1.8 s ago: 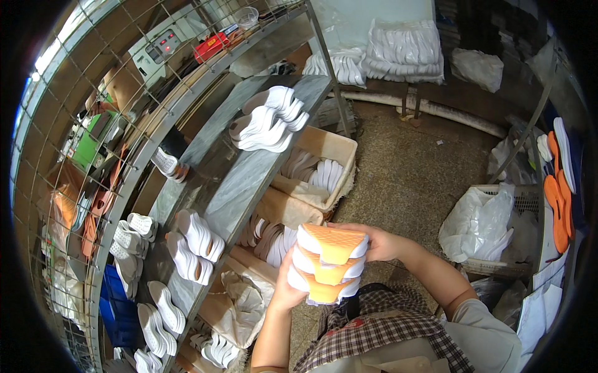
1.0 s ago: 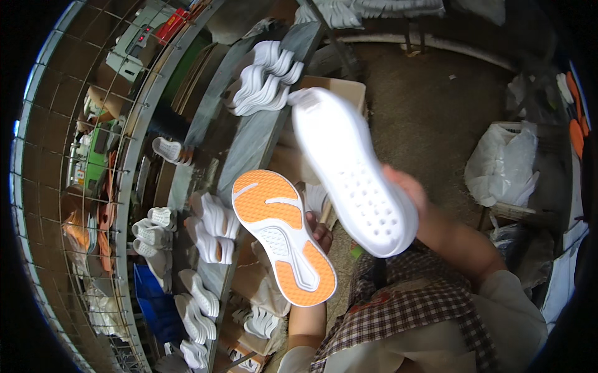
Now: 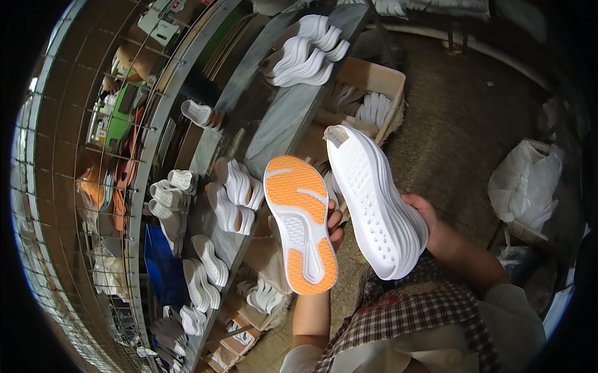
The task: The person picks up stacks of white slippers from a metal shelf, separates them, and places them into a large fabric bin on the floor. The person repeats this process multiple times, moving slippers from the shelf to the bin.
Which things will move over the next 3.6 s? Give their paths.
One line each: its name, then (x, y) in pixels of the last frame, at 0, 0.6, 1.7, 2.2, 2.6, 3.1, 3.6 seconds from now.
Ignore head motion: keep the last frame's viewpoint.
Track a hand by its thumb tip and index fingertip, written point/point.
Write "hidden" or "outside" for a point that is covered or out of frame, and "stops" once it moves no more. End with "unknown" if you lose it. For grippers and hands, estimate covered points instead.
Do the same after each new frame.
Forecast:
stack of white soles with orange tread: (372, 205) (344, 235) hidden (328, 212) (362, 209) (399, 206) (412, 197)
stack of white soles with orange tread: (229, 209) (229, 209) (249, 237) (263, 238) (292, 222) (321, 212) (343, 194)
left hand: (296, 217)/(320, 199) (325, 228)/(320, 214) (273, 266)/(263, 252) (303, 277)/(259, 274) (326, 265)/(284, 260) (350, 248)/(305, 253) (360, 256)/(306, 224)
right hand: (401, 199)/(378, 190) (341, 228)/(344, 193) unknown

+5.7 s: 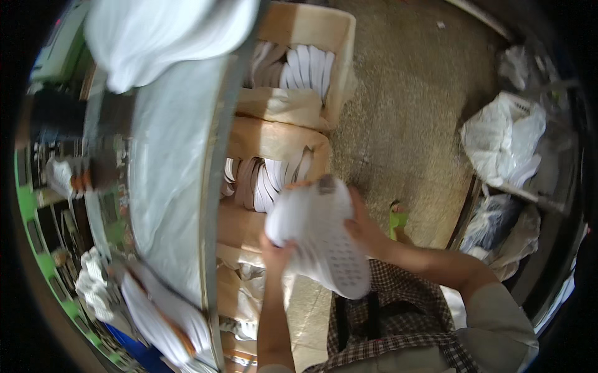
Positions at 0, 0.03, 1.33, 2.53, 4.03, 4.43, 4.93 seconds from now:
stack of white soles with orange tread: (329, 238) (314, 232) (275, 203) stops
stack of white soles with orange tread: (292, 227) (276, 221) (263, 197) stops
stack of white soles with orange tread: (70, 177) (70, 177) (70, 177) (70, 186) (421, 306) (419, 303) (444, 342)
left hand: (296, 240)/(274, 225) (277, 233)/(256, 217) (293, 214)/(275, 200) (78, 195)/(88, 191) (383, 300)/(399, 273) (379, 294)/(397, 271) (387, 341)/(383, 287)
right hand: (349, 220)/(356, 191) (327, 215)/(335, 183) (357, 274)/(354, 267) (346, 264)/(342, 256) (466, 267)/(413, 278) (465, 262)/(411, 274) (513, 330)/(492, 277)

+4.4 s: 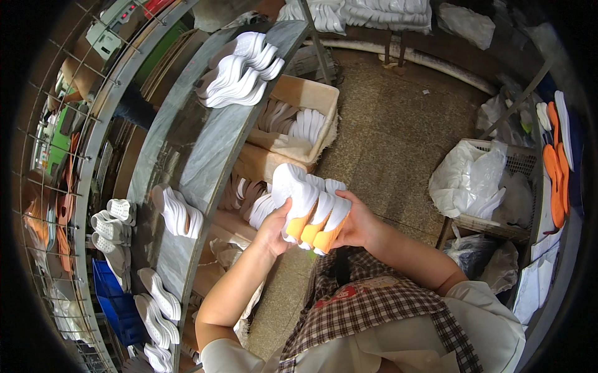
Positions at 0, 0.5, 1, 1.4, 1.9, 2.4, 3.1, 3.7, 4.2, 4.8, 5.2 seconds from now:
stack of white soles with orange tread: (311, 210) (298, 192) (291, 190) (297, 196) (288, 205) (293, 205) (304, 203) (290, 216) (301, 218) (350, 239) (376, 258)
stack of white soles with orange tread: (177, 211) (177, 211) (177, 211) (177, 211) (177, 211) (177, 211) (177, 211) (177, 211) (186, 213) (313, 257) (345, 288)
left hand: (289, 197)/(306, 201) (282, 202)/(289, 188) (277, 191)/(287, 177) (269, 196)/(281, 186) (260, 208)/(276, 186) (255, 208)/(272, 192) (245, 219)/(257, 199) (171, 212)/(148, 207) (151, 200)/(155, 199) (266, 245)/(248, 233) (296, 294)/(304, 256)
right hand: (337, 191)/(314, 204) (337, 188)/(325, 169) (332, 211)/(331, 168) (347, 191)/(339, 179) (346, 213)/(332, 177) (341, 217)/(323, 182) (351, 210)/(323, 184) (301, 213)/(294, 207) (310, 207)/(302, 205) (335, 218)/(328, 223) (334, 254)/(336, 261)

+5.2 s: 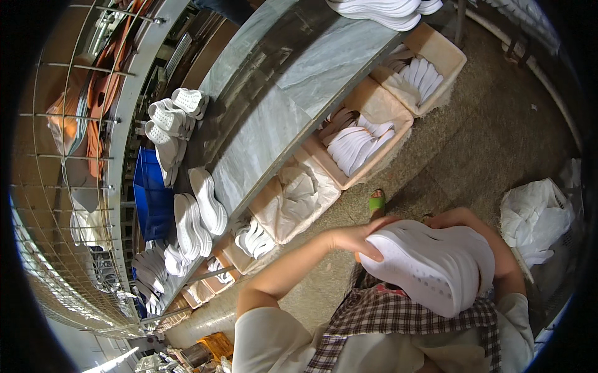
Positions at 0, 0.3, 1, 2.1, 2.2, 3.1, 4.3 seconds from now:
stack of white soles with orange tread: (453, 252) (438, 241) (335, 120) (360, 126) (360, 126) (360, 126) hidden
stack of white soles with orange tread: (419, 270) (403, 257) (327, 137) (349, 112) (348, 109) (346, 105) hidden
left hand: (381, 262)/(398, 218) (370, 256)/(378, 223) (308, 151)/(300, 145) (345, 117)/(342, 101) (344, 114)/(342, 100) (371, 195)/(367, 176) (296, 306)/(291, 298)
right hand: (422, 228)/(416, 234) (430, 218)/(423, 225) (404, 177)/(404, 170) (400, 235)/(402, 236) (398, 231)/(399, 233) (438, 233)/(438, 235) (231, 206)/(228, 197)

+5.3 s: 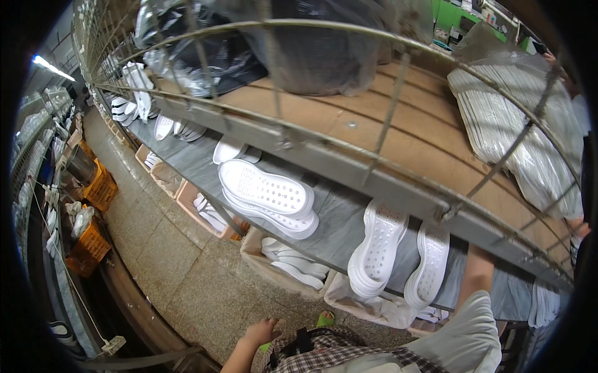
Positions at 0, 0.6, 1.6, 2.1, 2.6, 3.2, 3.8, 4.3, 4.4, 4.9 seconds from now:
stack of white soles with grey tread: hidden (487, 290) (361, 322) (317, 307) (327, 326) (242, 294) (142, 281) (167, 307) (176, 312) (188, 325)
single white sole: (230, 149) (230, 149) (238, 131) (202, 142) (283, 149) stops
pair of stacked white soles: (268, 197) (275, 184) stops
left hand: (283, 332)/(278, 319) (293, 208)/(294, 187) (227, 163)/(226, 155) (208, 158)/(202, 145) (327, 194)/(319, 177) (249, 325)/(235, 279) (174, 311)/(176, 284) (166, 307)/(183, 291) (176, 305)/(193, 292) (190, 310)/(207, 301)
right hand: (492, 190)/(487, 185) (489, 338)/(488, 325) outside/(399, 359) (369, 372)/(372, 341) outside/(374, 350) (309, 343)/(318, 314) (234, 325)/(237, 292) (199, 302)/(205, 292) (204, 303)/(208, 301) (215, 311)/(221, 313)

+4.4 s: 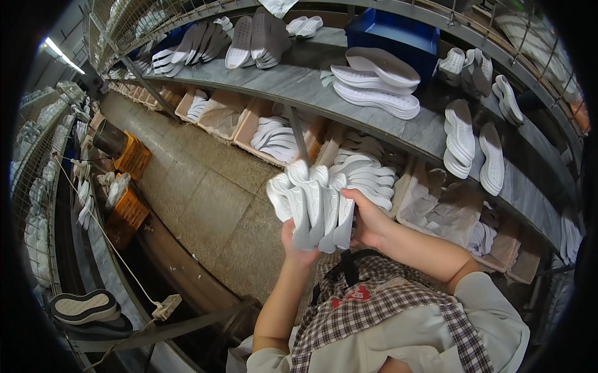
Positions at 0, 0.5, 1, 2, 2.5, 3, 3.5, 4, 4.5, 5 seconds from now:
stack of white soles with grey tread: (312, 207) (324, 222) (313, 210) (300, 204) (309, 199) (321, 210) (327, 221) (311, 235) (302, 237) (328, 221)
left hand: (291, 214)/(310, 196) (306, 219)/(324, 205) (291, 220)/(311, 205) (279, 203)/(295, 189) (281, 200)/(297, 186) unknown
right hand: (344, 190)/(329, 202) (349, 202)/(338, 217) (352, 215)/(352, 204) (352, 242)/(355, 191) (345, 241)/(351, 183) (348, 226)/(354, 170) (380, 210)/(366, 206) (346, 235)/(339, 211) (342, 217)/(326, 207) (357, 212)/(335, 218)

